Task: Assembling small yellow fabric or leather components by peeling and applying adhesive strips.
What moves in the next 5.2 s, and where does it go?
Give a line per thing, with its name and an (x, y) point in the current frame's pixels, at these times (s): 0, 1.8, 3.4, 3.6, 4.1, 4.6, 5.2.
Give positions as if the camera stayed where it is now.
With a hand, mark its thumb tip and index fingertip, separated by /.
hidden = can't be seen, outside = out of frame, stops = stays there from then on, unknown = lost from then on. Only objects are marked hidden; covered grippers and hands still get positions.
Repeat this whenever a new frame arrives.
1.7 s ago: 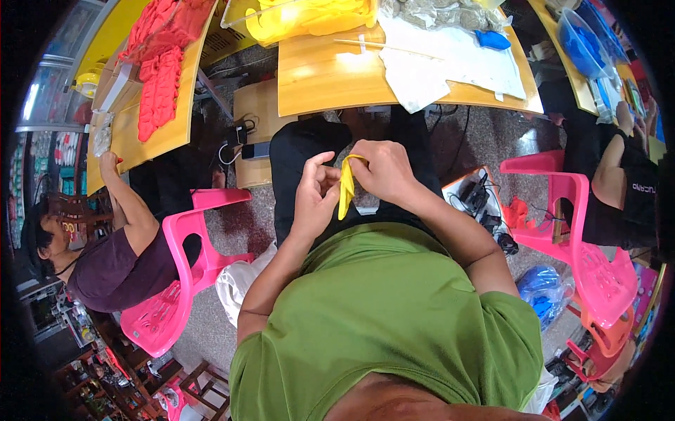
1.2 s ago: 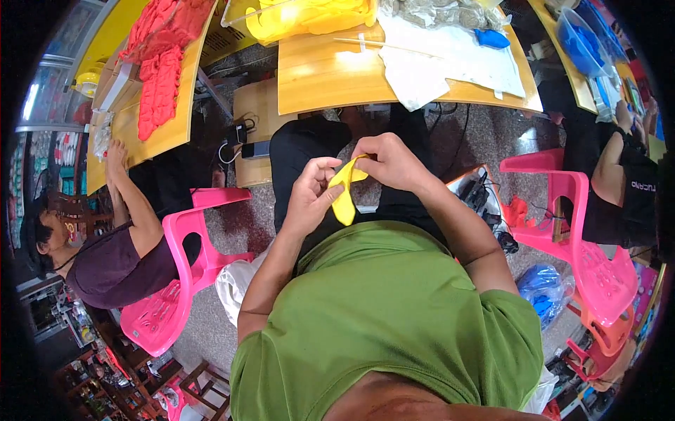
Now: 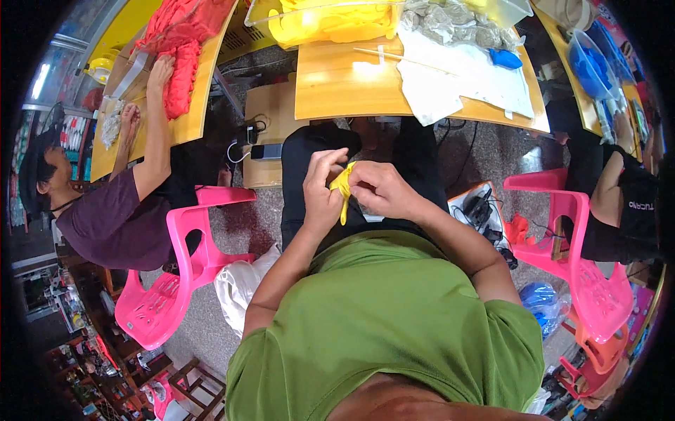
yellow fabric piece: (342, 186) (348, 193) (348, 175) (341, 162) (340, 175) (340, 178) (337, 136)
left hand: (343, 176)/(345, 155) (338, 172)/(349, 176) (342, 174)/(345, 177) (331, 165)/(339, 164) (328, 162)/(332, 156) (337, 160)/(341, 155) (322, 128)/(327, 120)
right hand: (354, 188)/(358, 183) (350, 178)/(356, 174) (371, 162)/(371, 160) (355, 172)/(356, 167) (357, 190)/(369, 187) (354, 172)/(358, 170) (373, 118)/(375, 121)

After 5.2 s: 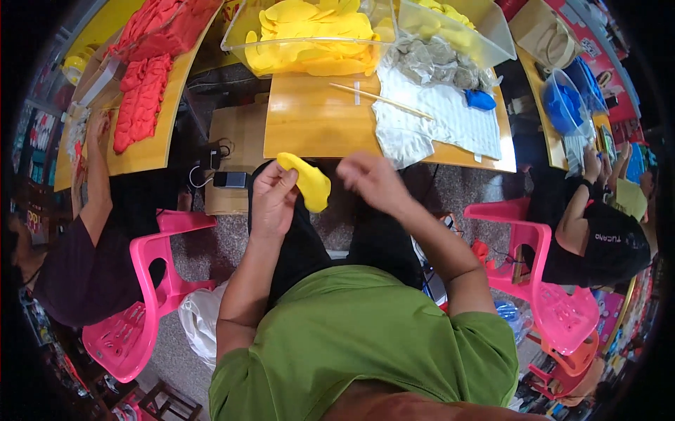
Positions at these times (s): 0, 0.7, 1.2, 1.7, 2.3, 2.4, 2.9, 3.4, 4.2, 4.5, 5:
yellow fabric piece: (309, 182) (279, 174) (290, 186) (301, 212) (307, 217) (300, 219) (299, 233) (300, 231) (296, 228) stops
thin wooden stick: (382, 100) (360, 145) (338, 192) (332, 215) (336, 221) (333, 221) (324, 237) (326, 233) (329, 228) (322, 238) (325, 229)
left hand: (294, 173)/(299, 165) (261, 168)/(264, 160) (274, 182)/(275, 174) (297, 197)/(294, 197) (301, 214)/(297, 210) (298, 212)/(295, 207) (295, 211)/(292, 216) (295, 210)/(291, 216) (281, 210)/(282, 208) (271, 210)/(273, 207) (278, 211)/(281, 210)
right hand: (346, 163)/(347, 165) (381, 132)/(381, 131) (359, 193)/(361, 190) (341, 212)/(342, 214) (343, 214)/(344, 211) (341, 216)/(342, 213) (332, 230)/(332, 229) (333, 227)/(334, 226) (336, 224)/(337, 226) (331, 236)/(329, 238) (332, 231)/(331, 230)

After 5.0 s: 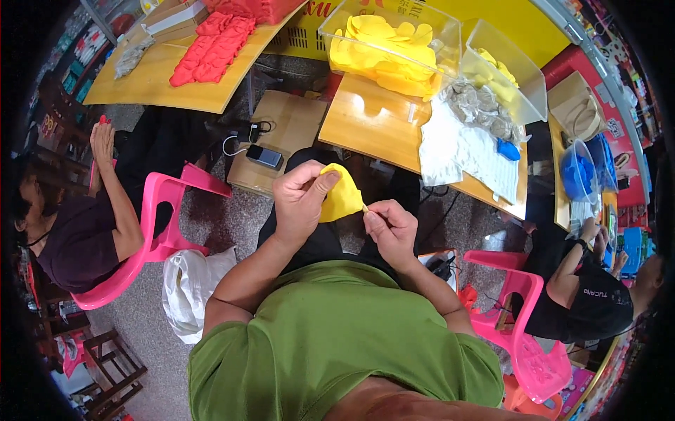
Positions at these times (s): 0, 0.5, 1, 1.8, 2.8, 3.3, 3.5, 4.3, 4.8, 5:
yellow fabric piece: (342, 195) (347, 190) (356, 186) (355, 191) (356, 188) (348, 199) (349, 199) (345, 195) (347, 197) (350, 197)
thin wooden stick: (365, 208) (366, 208) (381, 203) (372, 211) (370, 208) (367, 216) (364, 218) stops
left hand: (337, 174)/(337, 176) (350, 189)/(349, 182) (348, 204)/(331, 156) (362, 174)/(357, 175) (354, 177)/(358, 172) (335, 178)/(344, 175) (331, 178)/(342, 174) (330, 173)/(338, 173) (327, 173)/(339, 171) (332, 176)/(343, 175)
right hand: (366, 215)/(365, 215) (375, 216)/(376, 215) (383, 210)/(384, 208) (376, 213)/(374, 214) (371, 214)/(372, 215) (368, 218)/(369, 219) (368, 223)/(367, 224) (368, 219)/(367, 221) (365, 222)/(362, 224) (363, 221)/(360, 223)

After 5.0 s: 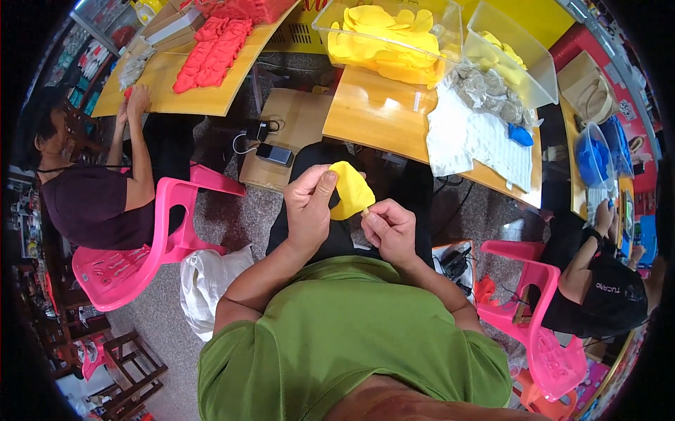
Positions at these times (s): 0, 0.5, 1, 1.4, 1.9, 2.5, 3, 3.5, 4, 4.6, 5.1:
yellow fabric piece: (351, 192) (355, 195) (354, 197) (353, 196) (360, 182) (362, 130) (404, 106) stops
thin wooden stick: (365, 212) (369, 212) (370, 211) (372, 210) (376, 204) (460, 150) (473, 135) stops
small clear bag of filling: hidden hidden hidden hidden hidden hidden (492, 101) (488, 89) (415, 155) (359, 191) (369, 192)
left hand: (332, 172)/(345, 170) (351, 174)/(352, 165) (357, 182)/(358, 177) (358, 180)/(360, 177) (358, 173)/(361, 176) (351, 114)/(356, 113) (381, 119)/(374, 94) (386, 117)/(379, 100) (401, 160)/(400, 148) (344, 182)/(341, 177) (348, 175)/(347, 176)
right hand: (370, 215)/(367, 217) (371, 217)/(369, 217) (369, 217)/(369, 215) (373, 216)/(374, 213) (378, 205)/(377, 208) (464, 159)/(465, 154) (473, 111)/(480, 105) (497, 89)/(494, 87) (428, 147)/(421, 144) (379, 189)/(376, 183) (390, 193)/(386, 185)

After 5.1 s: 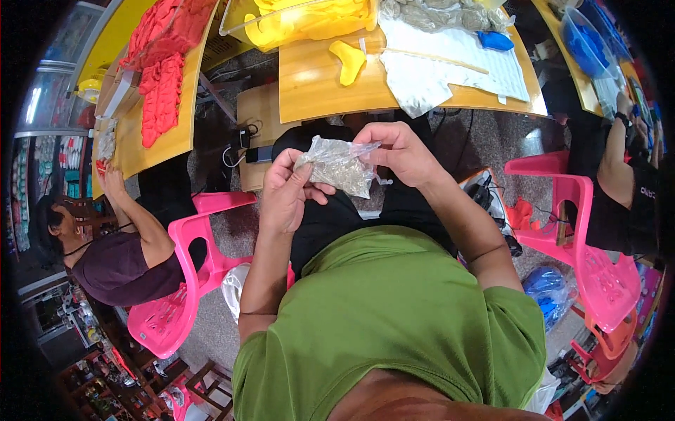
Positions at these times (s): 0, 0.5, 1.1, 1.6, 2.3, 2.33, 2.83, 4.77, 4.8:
small clear bag of filling: (339, 166) (338, 171) (360, 179) (358, 182) (358, 185) (360, 185) (364, 200) (364, 218) (365, 217)
left hand: (308, 159)/(310, 160) (312, 166)/(308, 154) (333, 171)/(339, 163) (351, 199)/(354, 176) (343, 185)/(348, 176) (341, 184)/(346, 175) (354, 198)/(351, 202) (355, 212)/(355, 219) (355, 210)/(355, 218)
right hand: (359, 159)/(353, 153) (349, 181)/(344, 168) (366, 189)/(344, 154) (361, 182)/(345, 151) (372, 204)/(372, 182) (372, 202)/(376, 185) (370, 222)/(366, 206) (369, 221)/(375, 213) (368, 221)/(374, 214)

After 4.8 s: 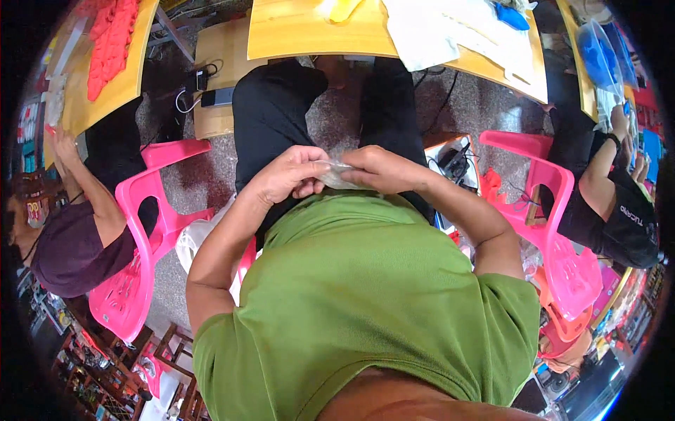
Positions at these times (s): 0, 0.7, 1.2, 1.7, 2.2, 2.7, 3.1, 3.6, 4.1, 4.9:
yellow fabric piece: (344, 7) (344, 7) (344, 7) outside (357, 24) (364, 25) (370, 28) (374, 38) (365, 51) (355, 69)
small clear bag of filling: (339, 176) (339, 157) (376, 111) (400, 76) (397, 71) (378, 72) (380, 72) (383, 67) (371, 65) (375, 91)
left hand: (329, 167)/(328, 176) (335, 156)/(335, 152) (350, 77)/(344, 78) outside (351, 35)/(345, 34) (355, 44)/(349, 41) (359, 49)/(357, 45) (364, 55)/(361, 50) (358, 61)/(354, 54) (353, 81)/(350, 85)
right hand: (344, 181)/(350, 173) (339, 174)/(337, 172) (370, 114)/(366, 115) (404, 65)/(390, 75) (393, 56)/(382, 57) (373, 60)/(365, 65) (373, 58)/(367, 67) (383, 59)/(374, 60) (371, 74)/(373, 69) (368, 78)/(370, 66)

